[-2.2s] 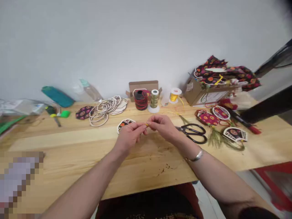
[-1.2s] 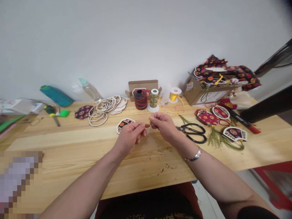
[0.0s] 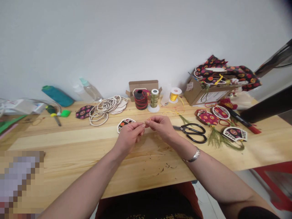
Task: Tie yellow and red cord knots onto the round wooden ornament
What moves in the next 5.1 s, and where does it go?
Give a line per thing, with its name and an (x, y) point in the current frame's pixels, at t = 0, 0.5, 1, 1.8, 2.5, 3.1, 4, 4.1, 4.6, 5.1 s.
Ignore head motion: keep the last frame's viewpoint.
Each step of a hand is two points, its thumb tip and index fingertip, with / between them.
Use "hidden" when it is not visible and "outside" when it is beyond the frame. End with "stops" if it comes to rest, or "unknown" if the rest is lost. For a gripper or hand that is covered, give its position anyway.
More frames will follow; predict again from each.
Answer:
olive green tassel with yellow cord: (146, 124) (147, 124) (147, 125) (136, 122) (128, 120) (131, 123) (139, 124) (139, 124) (131, 119) (133, 119)
left hand: (147, 124)/(148, 129) (149, 123)/(148, 130) (148, 125)/(150, 130) (138, 117)/(140, 119) (125, 113)/(126, 113) (130, 113)/(132, 113) (138, 117)/(139, 115) (135, 115)/(136, 115) (128, 114)/(131, 112) (132, 114)/(132, 114)
right hand: (145, 121)/(147, 125) (146, 122)/(150, 125) (147, 120)/(153, 124) (138, 140)/(137, 139) (160, 109)/(161, 114) (182, 98)/(186, 94) (143, 134)/(137, 126) (143, 130)/(142, 130) (151, 119)/(151, 118) (150, 127)/(152, 128)

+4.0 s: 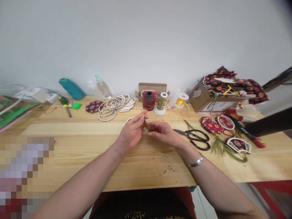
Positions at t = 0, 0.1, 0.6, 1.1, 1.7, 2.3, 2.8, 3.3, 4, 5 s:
olive green tassel with yellow cord: (146, 123) (145, 123) (138, 118) (140, 119) (140, 118) (152, 121) (154, 125) stops
left hand: (145, 117)/(146, 115) (142, 115)/(144, 115) (136, 113)/(139, 111) (139, 113)/(140, 114) (140, 115)/(142, 114) (153, 123)/(152, 130) (154, 125)/(152, 133) (157, 127)/(156, 130) (153, 128)/(158, 125) (154, 126)/(155, 131)
right hand: (148, 134)/(143, 126) (149, 130)/(147, 130) (157, 121)/(156, 119) (156, 128)/(157, 129) (159, 127)/(158, 129) (153, 124)/(152, 121) (156, 120)/(157, 123) (154, 121)/(157, 124) (156, 120)/(159, 123) (157, 119)/(159, 123)

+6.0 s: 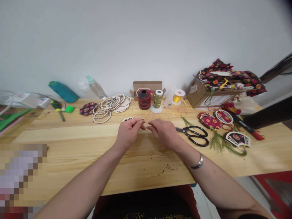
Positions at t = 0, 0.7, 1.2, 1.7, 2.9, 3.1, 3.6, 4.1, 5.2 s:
olive green tassel with yellow cord: (144, 120) (152, 129) (149, 125) (145, 124) (153, 128) (150, 124) (146, 124) (146, 124) (153, 130)
left hand: (142, 121)/(144, 128) (152, 132)/(153, 139) (148, 125)/(148, 133) (144, 123)/(147, 129) (152, 130)/(152, 138) (149, 126)/(150, 133) (145, 123)/(146, 131) (145, 123)/(146, 130) (153, 133)/(153, 139)
right hand: (149, 126)/(149, 127) (152, 124)/(152, 128) (150, 124)/(150, 126) (149, 127)/(146, 131) (154, 123)/(153, 126) (153, 123)/(152, 127) (150, 129)/(148, 133) (151, 129)/(148, 133) (154, 124)/(152, 127)

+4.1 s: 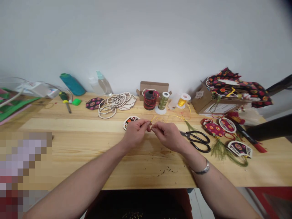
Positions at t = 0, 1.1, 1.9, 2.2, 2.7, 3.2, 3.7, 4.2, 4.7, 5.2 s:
olive green tassel with yellow cord: (151, 123) (157, 130) (153, 122) (153, 122) (153, 122) (153, 123) (152, 122) (150, 122) (149, 121) (151, 123)
left hand: (150, 122)/(150, 130) (157, 133)/(156, 139) (153, 122)/(152, 130) (154, 124)/(152, 132) (153, 120)/(155, 120) (152, 125)/(155, 128) (149, 123)/(152, 128) (149, 123)/(151, 128) (148, 122)/(150, 125) (149, 124)/(150, 130)
right hand: (155, 129)/(152, 133) (158, 125)/(157, 128) (153, 123)/(152, 123) (153, 123)/(154, 123) (154, 122)/(154, 123) (154, 123)/(155, 123) (152, 123)/(152, 124) (151, 125)/(150, 129) (152, 127)/(149, 131) (156, 126)/(155, 129)

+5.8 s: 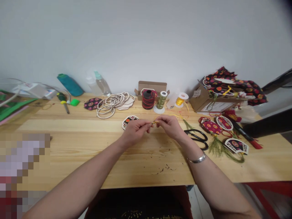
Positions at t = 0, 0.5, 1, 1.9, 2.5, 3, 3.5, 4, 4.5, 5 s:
olive green tassel with yellow cord: (153, 123) (148, 121) (148, 121) (153, 126) (153, 124) (148, 122) (147, 121) (147, 120) (151, 120) (152, 122)
left hand: (151, 124)/(154, 129) (146, 120)/(146, 128) (146, 121)/(146, 128) (151, 128)/(152, 134) (150, 123)/(150, 129) (147, 121)/(146, 129) (146, 121)/(146, 128) (147, 118)/(148, 121) (150, 121)/(149, 128) (151, 124)/(150, 131)
right hand: (155, 121)/(155, 125) (152, 125)/(149, 129) (152, 128)/(149, 132) (156, 124)/(154, 126) (152, 124)/(154, 130) (151, 127)/(147, 131) (151, 131)/(146, 131) (154, 128)/(147, 125) (151, 122)/(146, 123) (152, 122)/(152, 122)

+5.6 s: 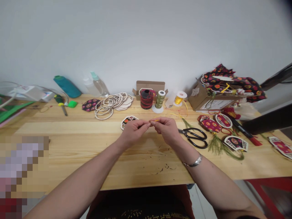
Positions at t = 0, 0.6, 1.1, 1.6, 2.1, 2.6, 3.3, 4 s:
left hand: (151, 124)/(154, 125) (150, 125)/(149, 133) (149, 124)/(151, 127) (146, 123)/(150, 126) (145, 121)/(146, 127) (144, 121)/(145, 127) (149, 125)/(152, 130) (144, 121)/(145, 127)
right hand: (150, 122)/(150, 124) (151, 121)/(151, 124) (151, 121)/(150, 122) (149, 123)/(146, 124) (150, 125)/(145, 126) (152, 128)/(148, 130) (153, 120)/(151, 124) (151, 127)/(146, 127)

